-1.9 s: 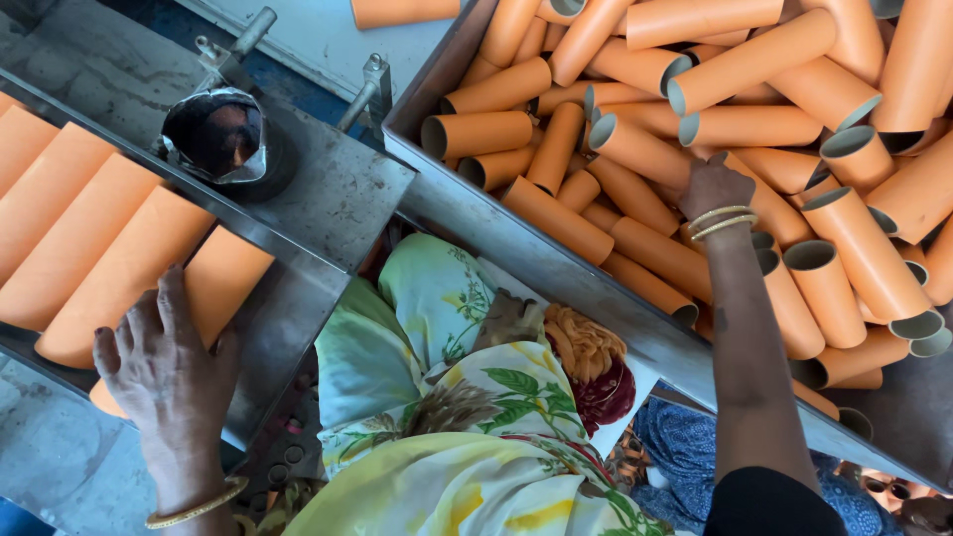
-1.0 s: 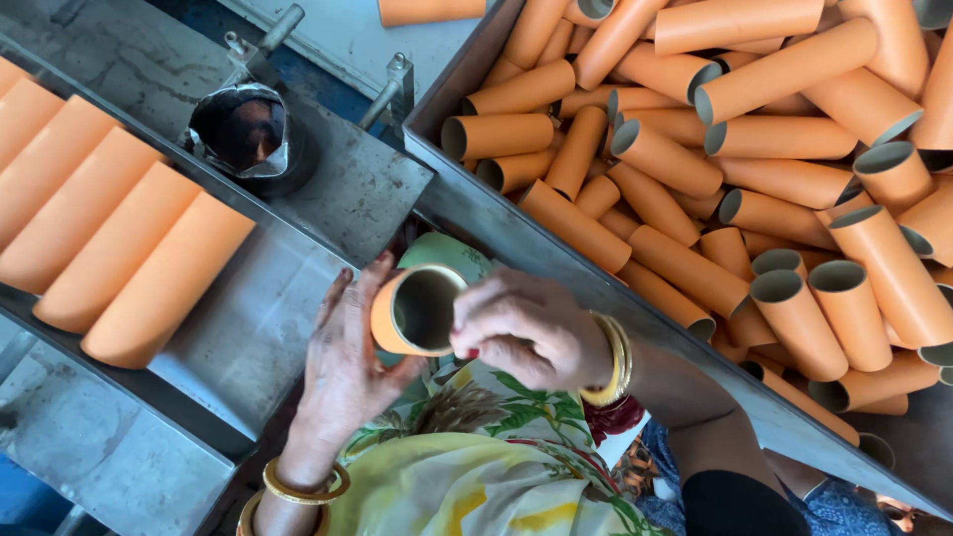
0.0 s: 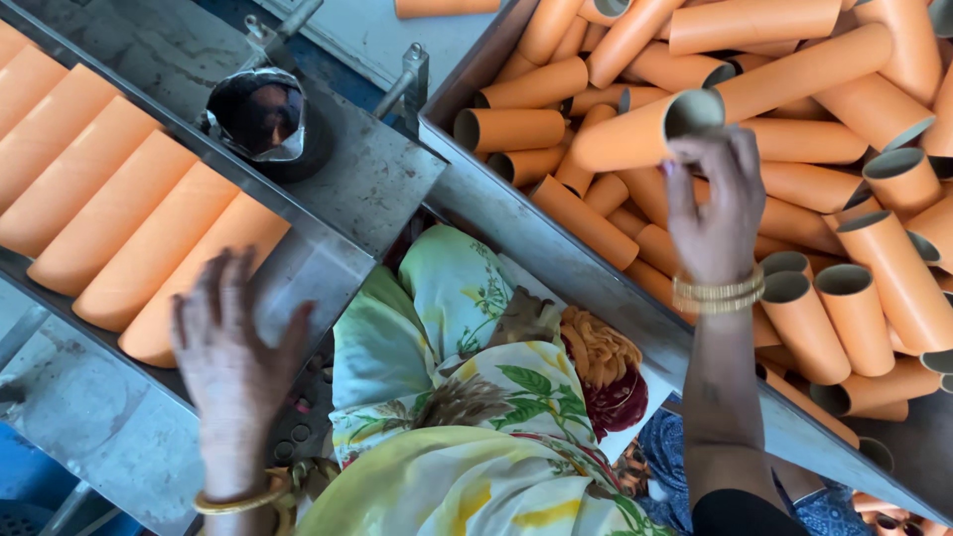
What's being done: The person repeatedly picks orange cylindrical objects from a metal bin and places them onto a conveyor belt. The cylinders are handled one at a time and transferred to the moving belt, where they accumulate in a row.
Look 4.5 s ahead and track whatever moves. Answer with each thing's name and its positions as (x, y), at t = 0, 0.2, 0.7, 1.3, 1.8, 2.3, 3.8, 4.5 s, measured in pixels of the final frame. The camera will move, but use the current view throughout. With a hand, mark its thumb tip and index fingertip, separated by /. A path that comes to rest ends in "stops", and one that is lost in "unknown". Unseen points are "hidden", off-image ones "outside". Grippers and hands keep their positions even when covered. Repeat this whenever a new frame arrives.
orange cardboard tube: (205, 278) outside stops
orange cardboard tube: (645, 132) (550, 203) (351, 271) (240, 264) outside stops
orange cardboard tube: (717, 272) (717, 272) (717, 272) (682, 236) (449, 330) (221, 270) (83, 277) (83, 277)
orange cardboard tube: (509, 130) (509, 130) (509, 130) (509, 130) (509, 130) (509, 136) (244, 328) (246, 314)
left hand: (311, 309)/(245, 249) (438, 343)/(386, 262) (352, 320)/(286, 243) (264, 301)/(200, 253) (431, 341)/(457, 294) (235, 318)/(171, 277) (277, 367)/(170, 300) (276, 346)/(198, 294)
right hand: (668, 165)/(673, 158) (588, 275)/(583, 275) (600, 251)/(604, 214) (688, 276)/(709, 223) (491, 353)/(464, 278) (495, 152)/(472, 131) (303, 233)/(285, 230) (533, 149)/(543, 119)

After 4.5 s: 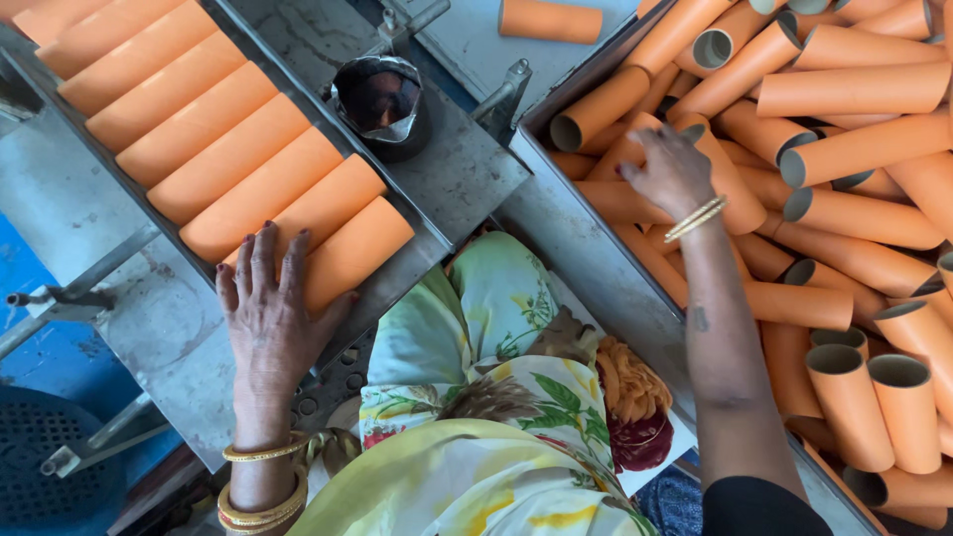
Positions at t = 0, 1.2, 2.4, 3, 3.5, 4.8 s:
orange cardboard tube: (308, 217) (319, 159) stops
orange cardboard tube: (350, 256) (96, 132) stops
orange cardboard tube: hidden (562, 284) (317, 233) (146, 165) stops
orange cardboard tube: hidden (741, 178) (756, 168) (483, 258) (330, 212) (225, 212)
left hand: (351, 298)/(299, 234) (481, 321)/(487, 249) (334, 283)/(297, 234) (440, 311)/(423, 227) (324, 260)/(287, 212) (295, 247)/(249, 211)
right hand: (616, 167)/(631, 141) (581, 323)/(575, 236) (759, 169)/(785, 171) (582, 257)/(591, 228) (646, 197)/(661, 116) (596, 180)/(602, 167)

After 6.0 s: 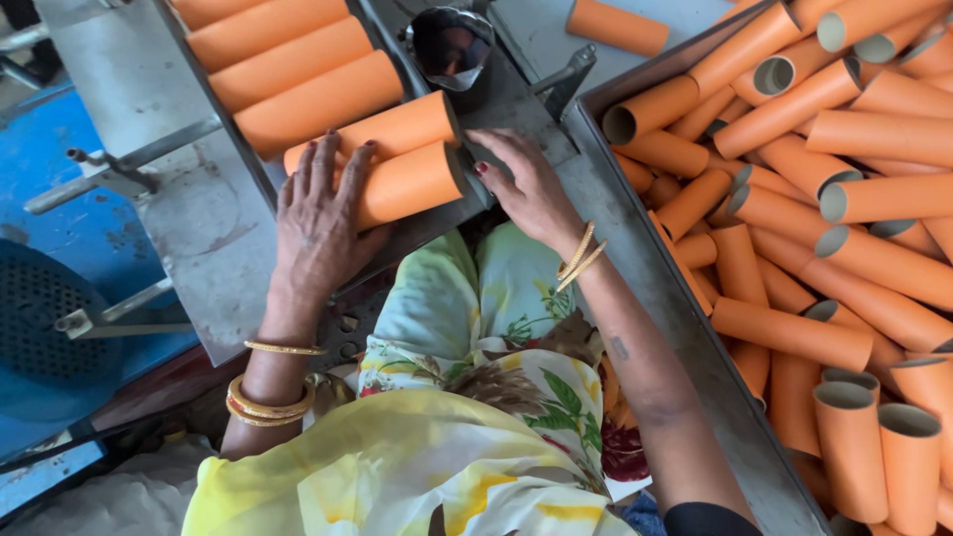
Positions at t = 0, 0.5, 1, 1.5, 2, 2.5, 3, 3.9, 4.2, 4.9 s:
orange cardboard tube: (375, 137) (362, 135) (345, 109) (304, 39) stops
orange cardboard tube: (399, 185) (398, 187) (369, 152) (339, 128) (309, 82) stops
orange cardboard tube: hidden hidden hidden (686, 121) (586, 213) (387, 173) (376, 162) (370, 149) (358, 144) (323, 66)
orange cardboard tube: hidden hidden hidden hidden hidden hidden hidden (741, 149) (448, 157) (352, 123)
orange cardboard tube: hidden hidden hidden hidden hidden hidden hidden (724, 236) (467, 221) (391, 164)
left hand: (385, 232)/(366, 142) (386, 224)/(353, 141) (382, 217)/(348, 146) (376, 216)/(340, 151) (476, 272)/(467, 203) (377, 222)/(353, 148) (367, 213)/(340, 161) (373, 193)/(320, 139) (360, 194)/(300, 133) (383, 203)/(345, 139)
right hand: (479, 169)/(471, 132) (472, 170)/(465, 133) (665, 137)/(701, 99) (701, 136)/(712, 107) (697, 251)/(683, 205) (678, 225)/(705, 202) (684, 273)/(681, 255) (834, 227)/(825, 204) (565, 176)/(554, 168) (480, 129)/(475, 84)

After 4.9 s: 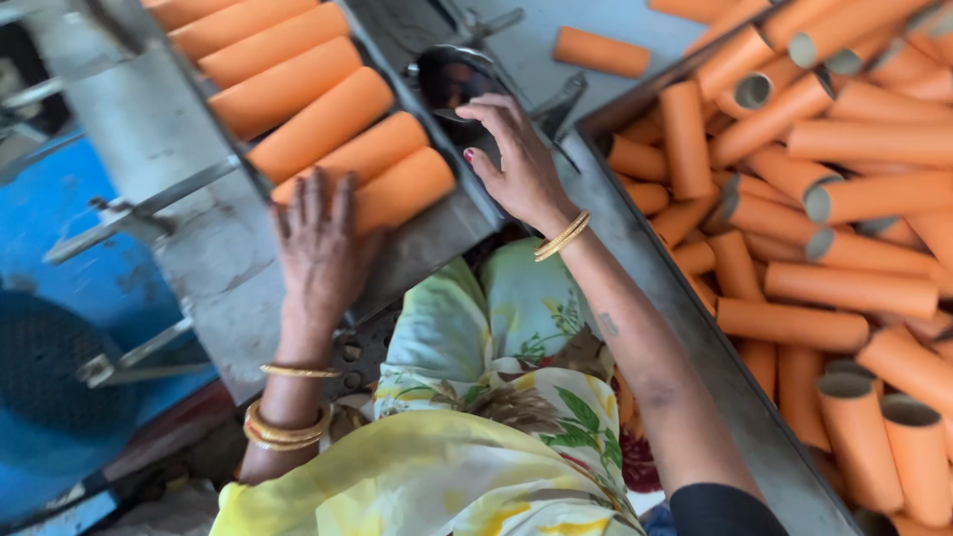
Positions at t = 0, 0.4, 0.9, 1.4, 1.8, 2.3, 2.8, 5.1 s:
orange cardboard tube: (354, 158) (351, 147) (360, 147) (364, 150) (396, 136) hidden hidden hidden
orange cardboard tube: (395, 194) (392, 181) (399, 184) (398, 188) (543, 163) (543, 163) hidden hidden
orange cardboard tube: hidden hidden hidden (721, 142) (586, 273) (389, 183) (375, 141) (263, 35)
orange cardboard tube: hidden hidden hidden hidden hidden outside outside (349, 160)
left hand: (385, 231)/(344, 173) (370, 223)/(329, 171) (367, 227)/(329, 176) (363, 223)/(324, 181) (530, 321)/(537, 246) (389, 233)/(370, 178) (375, 219)/(356, 178) (334, 207)/(315, 177)
right hand: (475, 154)/(468, 113) (676, 165)/(692, 126) (671, 202)/(715, 164) (731, 163)/(775, 133) (636, 344)/(668, 281) (899, 410)/outside (926, 449)/outside (857, 309)/(873, 312)

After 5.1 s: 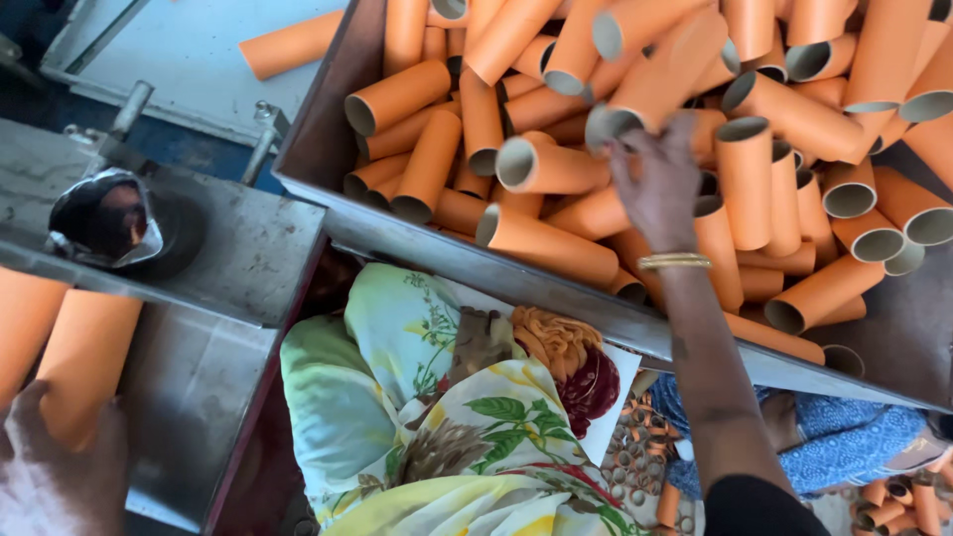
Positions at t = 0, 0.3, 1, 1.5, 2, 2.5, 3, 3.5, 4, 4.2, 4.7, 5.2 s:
orange cardboard tube: (82, 365) (73, 366) (28, 371) outside outside outside outside outside outside outside outside hidden
orange cardboard tube: hidden hidden hidden hidden (557, 110) (294, 385) (55, 378) outside outside stops
orange cardboard tube: hidden hidden hidden hidden (443, 140) (443, 140) (428, 126) (476, 101) (239, 360) (116, 340) outside outside
orange cardboard tube: hidden hidden hidden hidden hidden hidden hidden hidden hidden hidden (497, 255) (562, 179)
left hand: (106, 420)/(49, 416) (99, 422)/(38, 418) (61, 425)/(18, 427) (77, 437)/(7, 433) (101, 422)/(19, 419) (318, 411)/(248, 342) (104, 387)/(10, 344) (57, 374)/outside (294, 374)/(217, 298) (185, 369)/(103, 305) (49, 390)/outside (50, 388)/outside
right hand: (628, 146)/(641, 139) (484, 186)/(462, 166) (754, 181)/(760, 174) (558, 159)/(570, 118) (571, 125)/(594, 118) (372, 378)/(343, 355) (460, 155)/(447, 148) (516, 110)/(526, 101) (365, 316)/(353, 302) (432, 221)/(427, 180) (524, 188)/(520, 173) (563, 102)/(580, 90)

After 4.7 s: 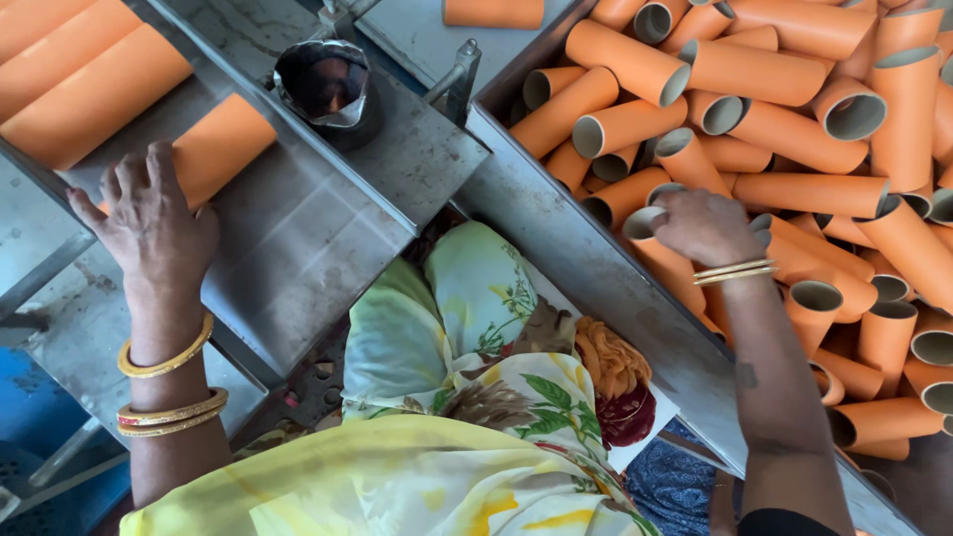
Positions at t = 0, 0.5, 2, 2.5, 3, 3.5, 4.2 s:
orange cardboard tube: (201, 156) (90, 162) (22, 81) (22, 81) (22, 81) (22, 81) hidden
orange cardboard tube: (666, 256) (696, 229) (149, 141) (152, 137) (80, 131) (25, 58) (25, 58)
orange cardboard tube: hidden hidden (213, 168) (214, 160) (131, 162) (82, 107) (82, 107)
orange cardboard tube: hidden hidden hidden hidden (639, 103) (303, 170) (164, 129)
left hand: (199, 209)/(164, 157) (211, 206)/(134, 164) (228, 220)/(143, 148) (223, 213)/(143, 163) (277, 214)/(191, 135) (282, 221)/(247, 162) (183, 202)/(117, 154)
right hand: (661, 221)/(657, 208) (707, 167)/(724, 164) (433, 123)/(420, 87) (588, 156)/(585, 123) (733, 96)/(720, 75) (580, 149)/(573, 120) (817, 124)/(815, 88)

